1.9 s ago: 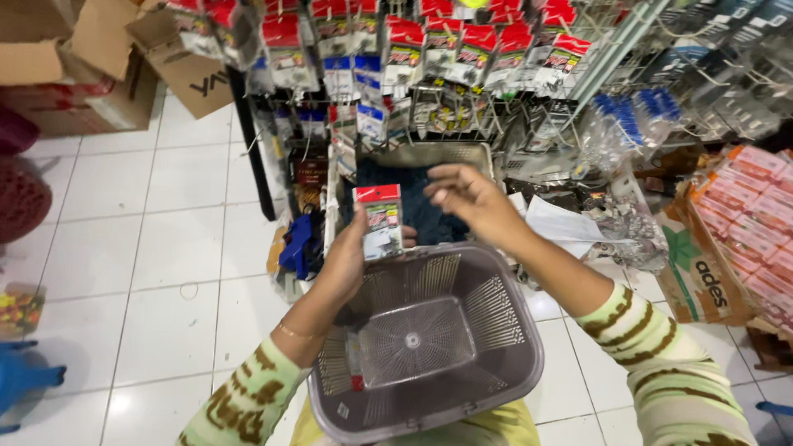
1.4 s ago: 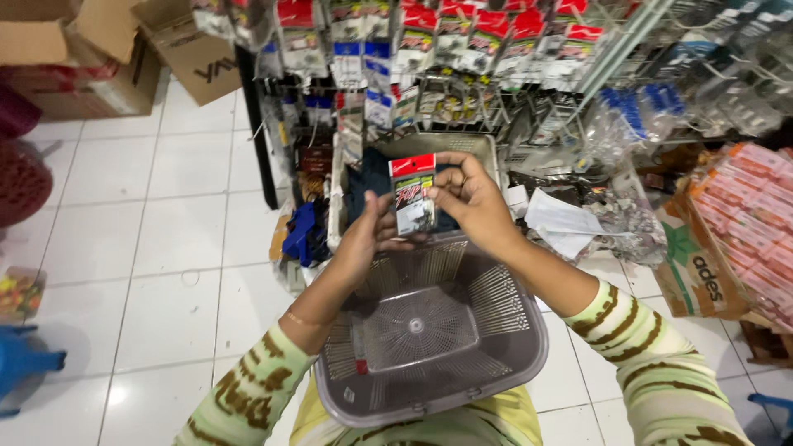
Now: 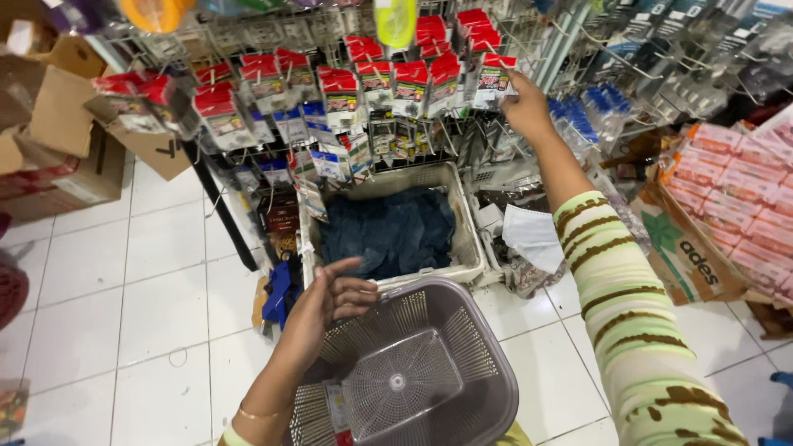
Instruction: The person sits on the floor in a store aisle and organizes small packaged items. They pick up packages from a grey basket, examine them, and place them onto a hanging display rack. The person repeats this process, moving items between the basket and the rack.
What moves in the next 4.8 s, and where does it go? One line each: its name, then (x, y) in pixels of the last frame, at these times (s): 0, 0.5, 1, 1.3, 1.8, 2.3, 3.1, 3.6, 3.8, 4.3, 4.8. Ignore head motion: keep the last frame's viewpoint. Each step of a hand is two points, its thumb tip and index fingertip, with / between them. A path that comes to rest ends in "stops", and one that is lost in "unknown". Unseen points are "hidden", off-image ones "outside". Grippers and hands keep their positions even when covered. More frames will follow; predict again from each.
red-topped fishing hook packet: hidden hidden hidden hidden hidden hidden (344, 424) (341, 307) (352, 281) (348, 300) (361, 274)
red-topped fishing hook packet: hidden hidden hidden hidden hidden hidden (353, 426) (351, 308) (349, 283) (319, 284) (345, 281)
left hand: (318, 267)/(361, 262) (324, 268)/(365, 258) (322, 300)/(363, 277) (315, 303)/(364, 278) (322, 294)/(373, 274) (329, 300)/(378, 277) (322, 292)/(367, 271) (362, 316)/(350, 258) (377, 313)/(376, 290) (354, 288)/(345, 276) (359, 283)/(367, 298)
right hand: (503, 98)/(505, 66) (402, 274)/(391, 265) (365, 428)/(346, 416) (351, 405)/(350, 405) (351, 443)/(352, 378) (349, 432)/(344, 401) (350, 395)/(340, 381) (372, 278)/(374, 256) (387, 272)/(392, 255) (365, 285)/(366, 262) (381, 261)/(384, 249)

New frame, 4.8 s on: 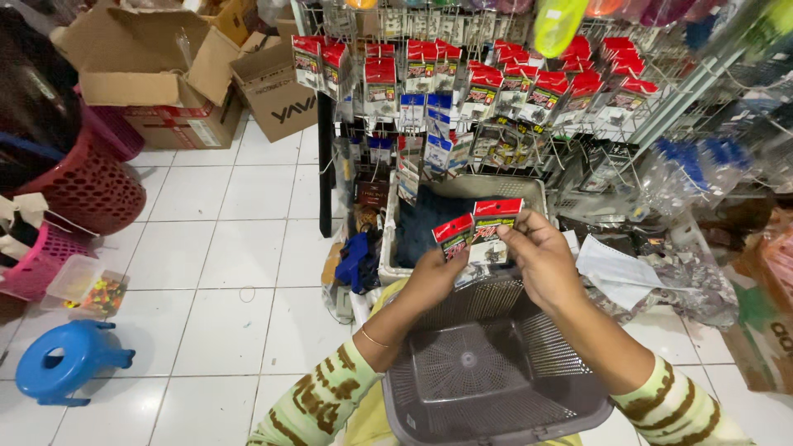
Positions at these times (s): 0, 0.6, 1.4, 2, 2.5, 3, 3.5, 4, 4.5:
red-topped fishing hook packet: (496, 230) (473, 241) (357, 110) (321, 78) (321, 72) stops
red-topped fishing hook packet: (457, 244) (442, 238) (448, 256) (437, 250) (439, 249) (438, 248) (435, 245) (453, 225) (454, 223)
left hand: (472, 247)/(471, 265) (453, 245)/(451, 264) (460, 252)/(475, 258) (447, 244)/(463, 252) (448, 245)/(465, 251) (455, 245)/(462, 251) (453, 249)/(451, 250) (458, 245)/(453, 240) (457, 241)/(454, 237)
right hand: (502, 231)/(506, 222) (485, 238)/(488, 222) (368, 108)/(354, 79) (332, 91)/(327, 54) (334, 104)/(335, 68) (378, 195)/(366, 192) (439, 234)/(430, 226) (460, 212)/(456, 203) (457, 218)/(451, 206)

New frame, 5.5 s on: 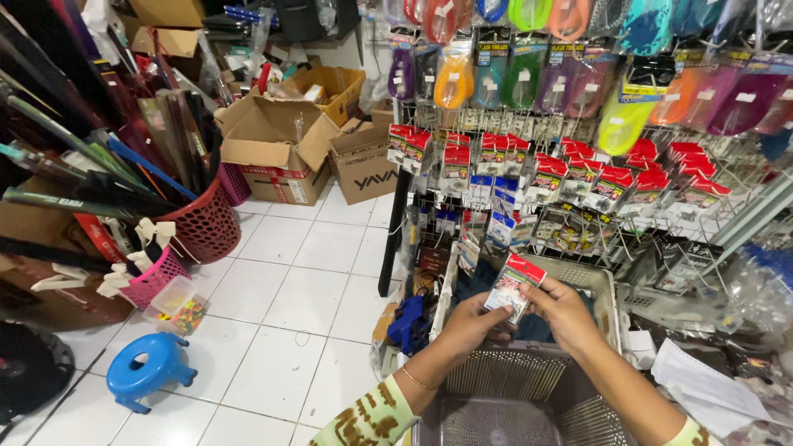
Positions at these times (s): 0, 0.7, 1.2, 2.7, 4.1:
red-topped fishing hook packet: (514, 289) (512, 263) (435, 194) (623, 224) (680, 206)
left hand: (514, 310)/(511, 304) (509, 305)/(511, 303) (512, 318)/(515, 318) (509, 320)/(514, 322) (500, 324)/(509, 317)
right hand: (520, 285)/(516, 277) (529, 253)/(527, 249) (454, 180)/(453, 179) (636, 216)/(639, 213) (563, 333)/(565, 316)

